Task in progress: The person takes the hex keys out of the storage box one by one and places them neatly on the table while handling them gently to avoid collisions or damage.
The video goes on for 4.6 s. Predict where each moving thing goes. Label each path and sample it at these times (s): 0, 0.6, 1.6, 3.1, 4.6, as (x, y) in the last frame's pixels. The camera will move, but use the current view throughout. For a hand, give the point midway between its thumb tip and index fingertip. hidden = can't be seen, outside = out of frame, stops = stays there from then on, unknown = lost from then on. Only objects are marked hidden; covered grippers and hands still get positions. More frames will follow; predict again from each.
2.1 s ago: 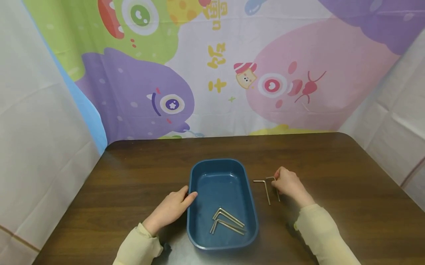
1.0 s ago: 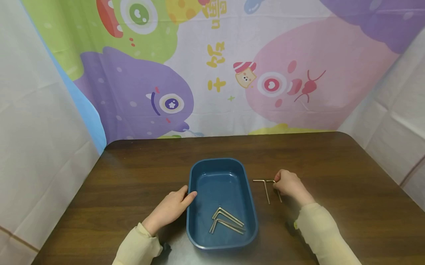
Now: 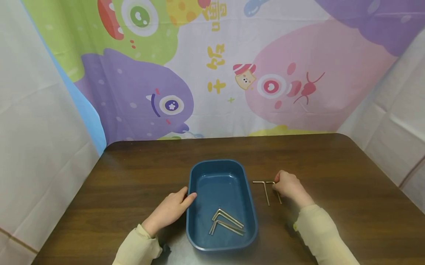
right hand: (271, 182) (267, 177) (250, 175) (228, 196) (218, 206)

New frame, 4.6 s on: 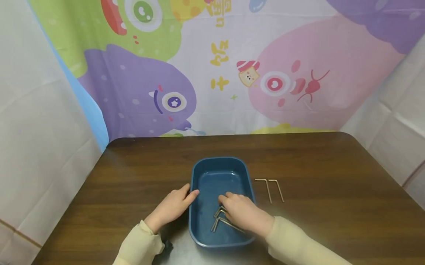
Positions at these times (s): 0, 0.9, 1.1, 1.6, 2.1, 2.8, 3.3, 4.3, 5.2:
silver L-shaped hex key: (224, 209) (225, 211) (225, 211) (225, 212) (226, 212) (225, 213) (223, 211) (223, 207) (228, 196)
right hand: (221, 204) (223, 205) (225, 206) (224, 206) (222, 208) (224, 208) (222, 206) (224, 202) (227, 193)

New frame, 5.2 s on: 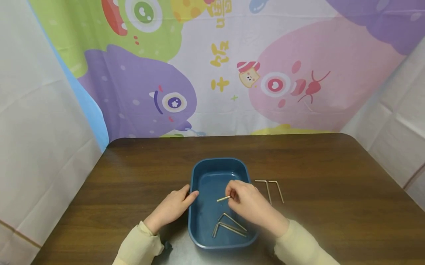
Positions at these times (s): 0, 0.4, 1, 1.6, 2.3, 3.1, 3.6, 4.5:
silver L-shaped hex key: (228, 197) (231, 191) (238, 185) (243, 175) (247, 175) (260, 166) (266, 166) (276, 167)
right hand: (227, 194) (230, 188) (233, 181) (239, 171) (245, 168) (256, 161) (259, 159) (267, 160)

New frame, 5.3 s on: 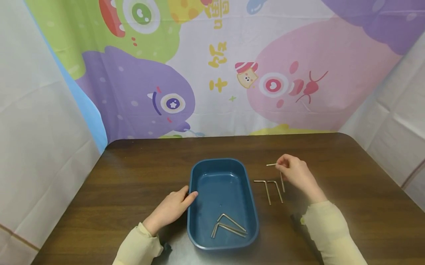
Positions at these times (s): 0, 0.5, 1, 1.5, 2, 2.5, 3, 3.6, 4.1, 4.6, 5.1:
silver L-shaped hex key: (281, 174) (284, 179) (288, 182) (290, 185) (291, 186) (293, 188) (293, 189) (293, 189) (293, 189) (293, 190) (294, 193)
right hand: (271, 164) (274, 169) (277, 172) (279, 176) (282, 177) (282, 178) (282, 179) (282, 180) (283, 181) (283, 180) (278, 173)

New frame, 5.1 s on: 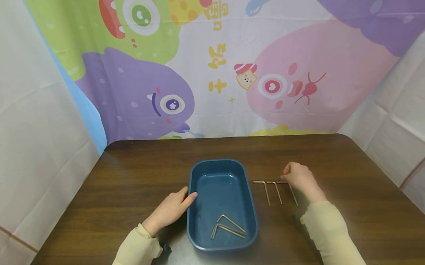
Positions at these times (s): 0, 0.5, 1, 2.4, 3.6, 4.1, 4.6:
right hand: (278, 174) (266, 169) (249, 176) (225, 201) (226, 213) stops

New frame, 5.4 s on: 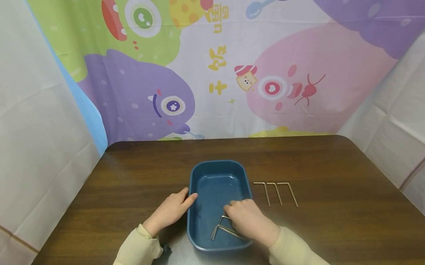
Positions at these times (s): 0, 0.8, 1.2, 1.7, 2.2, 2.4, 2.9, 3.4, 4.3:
silver L-shaped hex key: (228, 218) (227, 215) (226, 215) (225, 211) (229, 204) (232, 200) (236, 192) (244, 184) (261, 171)
right hand: (230, 210) (228, 207) (229, 209) (228, 207) (232, 201) (234, 197) (237, 190) (244, 184) (260, 173)

